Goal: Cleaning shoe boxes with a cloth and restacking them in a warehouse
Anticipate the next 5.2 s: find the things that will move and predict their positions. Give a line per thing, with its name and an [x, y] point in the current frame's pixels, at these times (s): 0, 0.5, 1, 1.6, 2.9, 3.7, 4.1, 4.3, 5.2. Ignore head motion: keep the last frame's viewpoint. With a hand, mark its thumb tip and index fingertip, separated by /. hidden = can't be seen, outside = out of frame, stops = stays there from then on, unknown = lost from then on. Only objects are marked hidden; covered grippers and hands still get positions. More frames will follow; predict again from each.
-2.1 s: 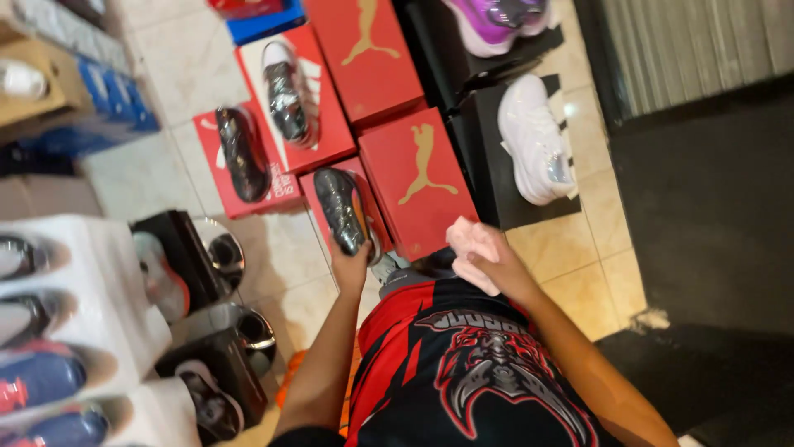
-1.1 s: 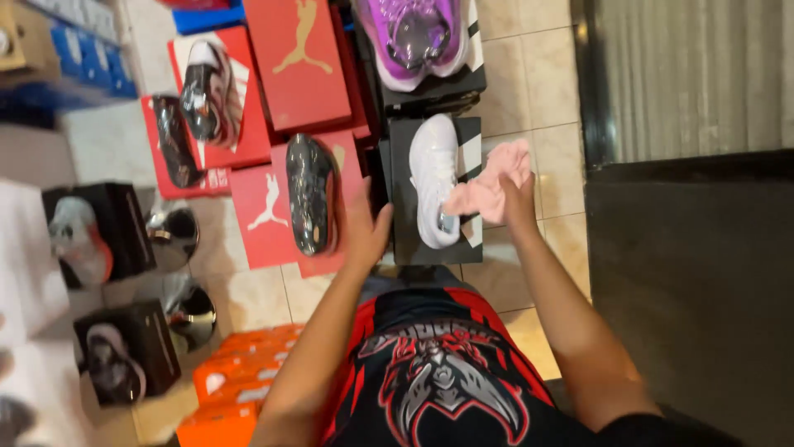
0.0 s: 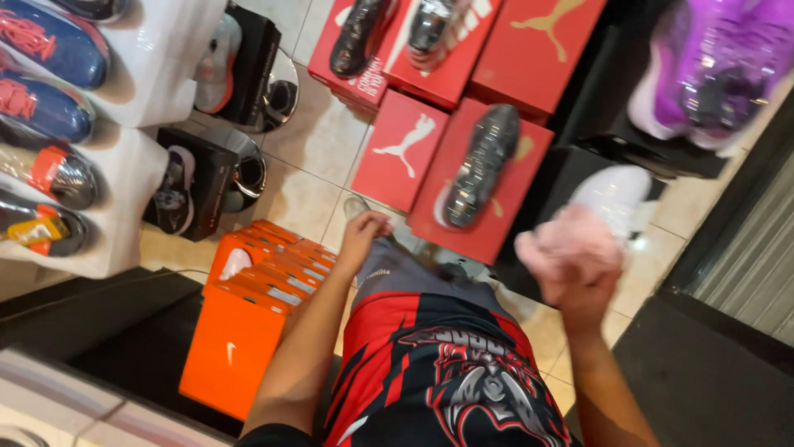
pink cloth: [568, 246] [416, 165] [399, 118] [397, 143] [418, 148] [367, 202] [309, 202] [342, 160] [338, 182]
small red Puma shoe box: [399, 149] [399, 149] [399, 149] [394, 119] [392, 131] [393, 128] [389, 132] [389, 132] [393, 143]
left hand: [380, 220]/[387, 218] [313, 187]/[319, 185] [343, 138]/[348, 135] [386, 99]/[384, 90] [377, 106]/[380, 100] [377, 103]/[379, 99] [359, 108]/[363, 103] [335, 166]/[347, 148] [345, 171]/[353, 170]
right hand: [567, 252]/[572, 270] [406, 169]/[442, 148] [370, 140]/[395, 118] [375, 137]/[398, 127] [393, 145]/[417, 138] [388, 210]/[388, 200] [332, 202]/[328, 199] [355, 160]/[354, 159] [375, 147]/[404, 130]

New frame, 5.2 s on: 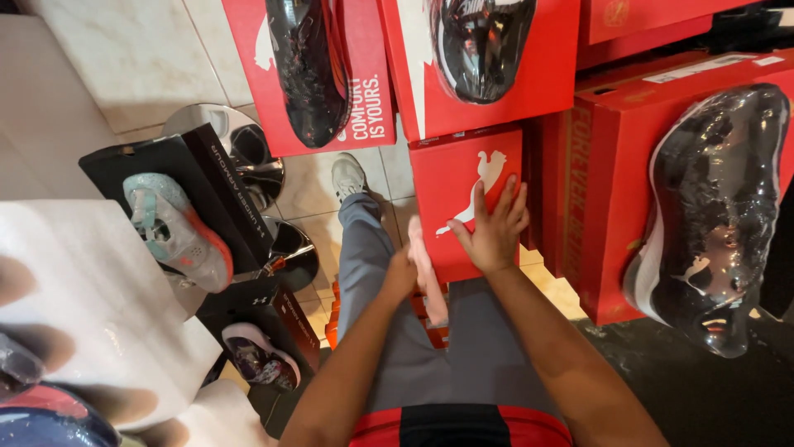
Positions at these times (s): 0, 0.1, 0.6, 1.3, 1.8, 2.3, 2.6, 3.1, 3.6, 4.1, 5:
pink cloth: [426, 273] [426, 271] [495, 290] [493, 182] [489, 175] [402, 278] [362, 256] [339, 258] [349, 215] [331, 231] [438, 402]
small red Puma shoe box: [469, 202] [470, 203] [483, 196] [463, 220] [461, 219] [435, 221] [436, 198] [430, 201] [424, 201] [425, 222] [524, 407]
left hand: [421, 255]/[425, 243] [425, 255]/[426, 245] [476, 262]/[472, 232] [511, 218]/[509, 183] [504, 216]/[500, 176] [391, 284]/[405, 286] [385, 231]/[370, 221] [350, 241]/[348, 239] [358, 197]/[347, 188] [385, 208]/[368, 158] [475, 389]/[497, 329]
right hand: [447, 220]/[478, 181] [448, 221]/[478, 182] [492, 254]/[544, 199] [517, 252]/[552, 206] [515, 257]/[547, 210] [460, 259]/[492, 208] [419, 245]/[438, 201] [421, 243]/[438, 203] [429, 255]/[475, 222] [443, 260]/[470, 259] outside/[567, 430]

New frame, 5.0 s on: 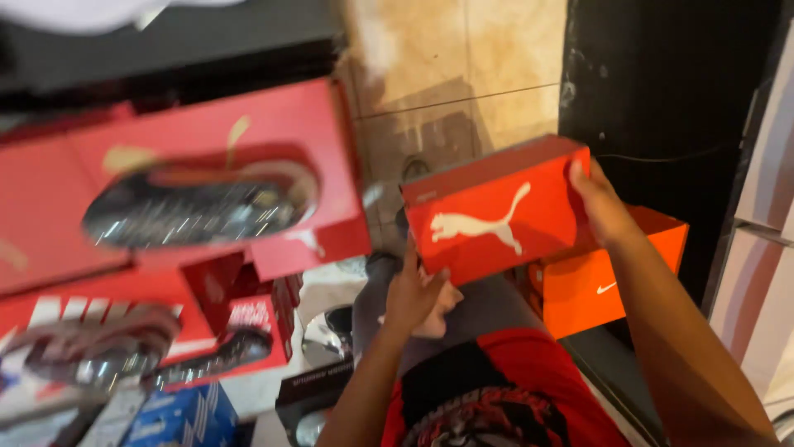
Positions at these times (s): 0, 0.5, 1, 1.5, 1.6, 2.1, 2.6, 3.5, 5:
pink cloth: [437, 308] [419, 179] [421, 161] [423, 161] [421, 159] [403, 134] [434, 198] [360, 159] [343, 148]
small red Puma shoe box: [496, 214] [463, 119] [465, 117] [456, 121] [454, 117] [507, 125] stops
small red Puma shoe box: [310, 248] [310, 248] [310, 248] [310, 248] [310, 248] [310, 248] [316, 216] [327, 161] [334, 174]
left hand: [442, 272]/[406, 232] [425, 154]/[412, 122] [424, 136]/[415, 122] [427, 139]/[413, 120] [425, 140]/[411, 120] [386, 135]/[389, 131] [407, 199]/[425, 195] [337, 199]/[314, 207] [343, 197]/[330, 206]
right hand: [574, 166]/[559, 155] [517, 83]/[503, 99] [502, 100]/[492, 104] [473, 117]/[494, 112] [472, 114]/[494, 109] [432, 116]/[439, 117] [438, 209]/[438, 183] [367, 199]/[344, 181] [313, 136]/[317, 123]

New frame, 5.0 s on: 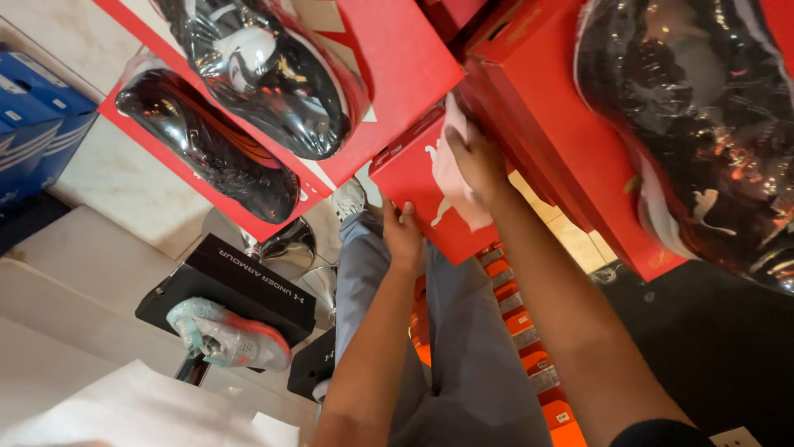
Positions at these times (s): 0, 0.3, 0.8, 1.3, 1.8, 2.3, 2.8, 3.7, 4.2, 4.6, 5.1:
pink cloth: [457, 168] [502, 217] [435, 287] [399, 241] [427, 243] [455, 206] [501, 206] [479, 159] [420, 271] [353, 284] [404, 223]
small red Puma shoe box: [431, 186] [441, 182] [449, 176] [439, 177] [433, 174] [447, 186] [460, 179] [461, 187] [447, 194] [435, 198] [454, 199]
left hand: [406, 200]/[383, 189] [408, 198]/[382, 189] [410, 201]/[379, 187] [390, 225]/[385, 217] [408, 215]/[416, 219] [461, 207]/[448, 188] [528, 239]/[533, 213] [507, 184]/[490, 150] [423, 266]/[426, 255] [373, 253]/[372, 241] [397, 197]/[384, 177]
right hand: [448, 132]/[458, 118] [495, 214]/[513, 192] [460, 269]/[452, 265] [437, 217]/[458, 165] [430, 213]/[451, 156] [492, 258]/[507, 199] [532, 240]/[538, 184] [536, 235]/[541, 180] [501, 258]/[518, 206] [426, 261]/[435, 223] [479, 239]/[504, 219]

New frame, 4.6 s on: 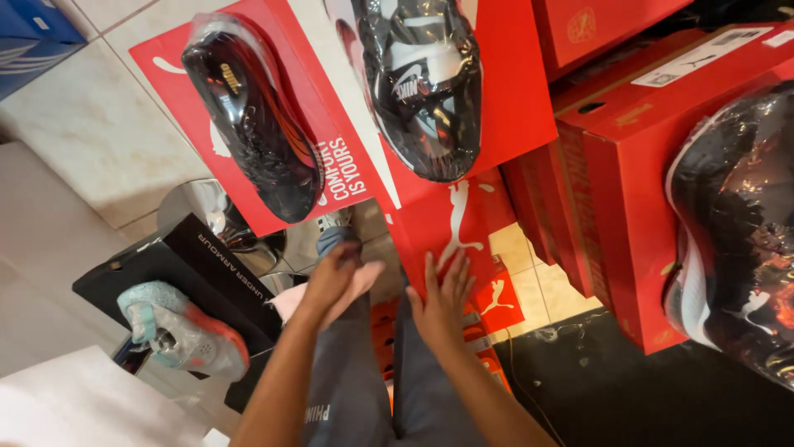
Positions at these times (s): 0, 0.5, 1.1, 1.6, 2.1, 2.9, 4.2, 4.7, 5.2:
pink cloth: [325, 293] [396, 245] [405, 305] [537, 247] [540, 224] [563, 221] [443, 146] [420, 168] [444, 182]
small red Puma shoe box: [447, 230] [459, 234] [437, 269] [526, 202] [547, 200] [560, 203] [492, 289] stops
small red Puma shoe box: hidden hidden hidden [506, 137] [506, 137] [506, 137] [506, 137] [425, 175] [451, 172]
left hand: [356, 266]/[356, 253] [398, 216]/[389, 193] [448, 286]/[434, 267] [570, 239]/[568, 196] [570, 218]/[561, 196] [591, 211]/[594, 190] [392, 180]/[372, 176] [384, 167]/[377, 167] [403, 171]/[395, 181]
right hand: [409, 290]/[431, 253] [460, 279]/[488, 266] [508, 309]/[526, 293] [597, 257]/[586, 246] [623, 243]/[606, 232] [621, 244]/[633, 249] [442, 191]/[449, 166] [416, 207]/[419, 179] [411, 172]/[420, 158]

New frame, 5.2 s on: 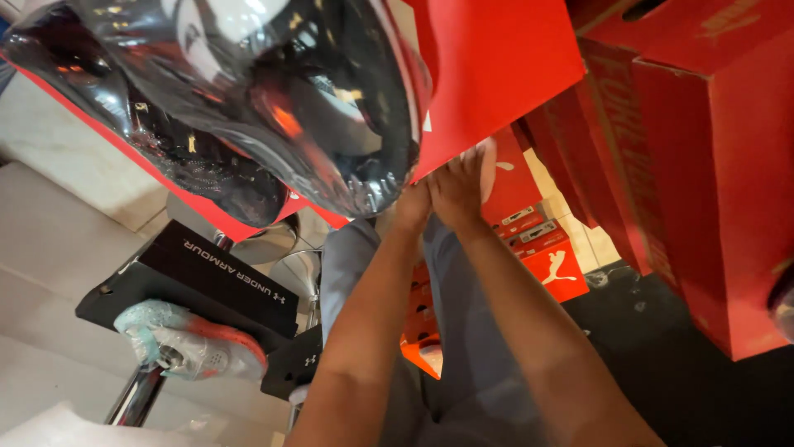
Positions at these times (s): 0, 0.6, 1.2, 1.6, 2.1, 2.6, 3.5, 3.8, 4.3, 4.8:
pink cloth: [481, 168] [472, 150] [461, 130] [465, 178] [428, 147] [386, 166] [404, 189] [364, 171] [455, 107] [467, 134]
small red Puma shoe box: [496, 180] [483, 166] [444, 170] [450, 144] [476, 153] [479, 147] [460, 140] [468, 142] [471, 150] [480, 155]
left hand: [429, 167]/[420, 175] [413, 154]/[405, 153] [394, 162]/[384, 160] [399, 154]/[374, 149] [408, 168]/[377, 150] [416, 136]/[400, 118] [388, 170]/[393, 164] [390, 139]/[389, 139] [468, 131]/[470, 119] [419, 174]/[423, 159]
right hand: [438, 163]/[445, 143] [430, 113]/[429, 95] [470, 158]/[467, 130] [458, 215]/[463, 186] [432, 189]/[431, 166] [444, 173]/[464, 127] [449, 187]/[465, 141] [456, 198]/[473, 153] [461, 201]/[474, 159] [450, 186]/[489, 152]

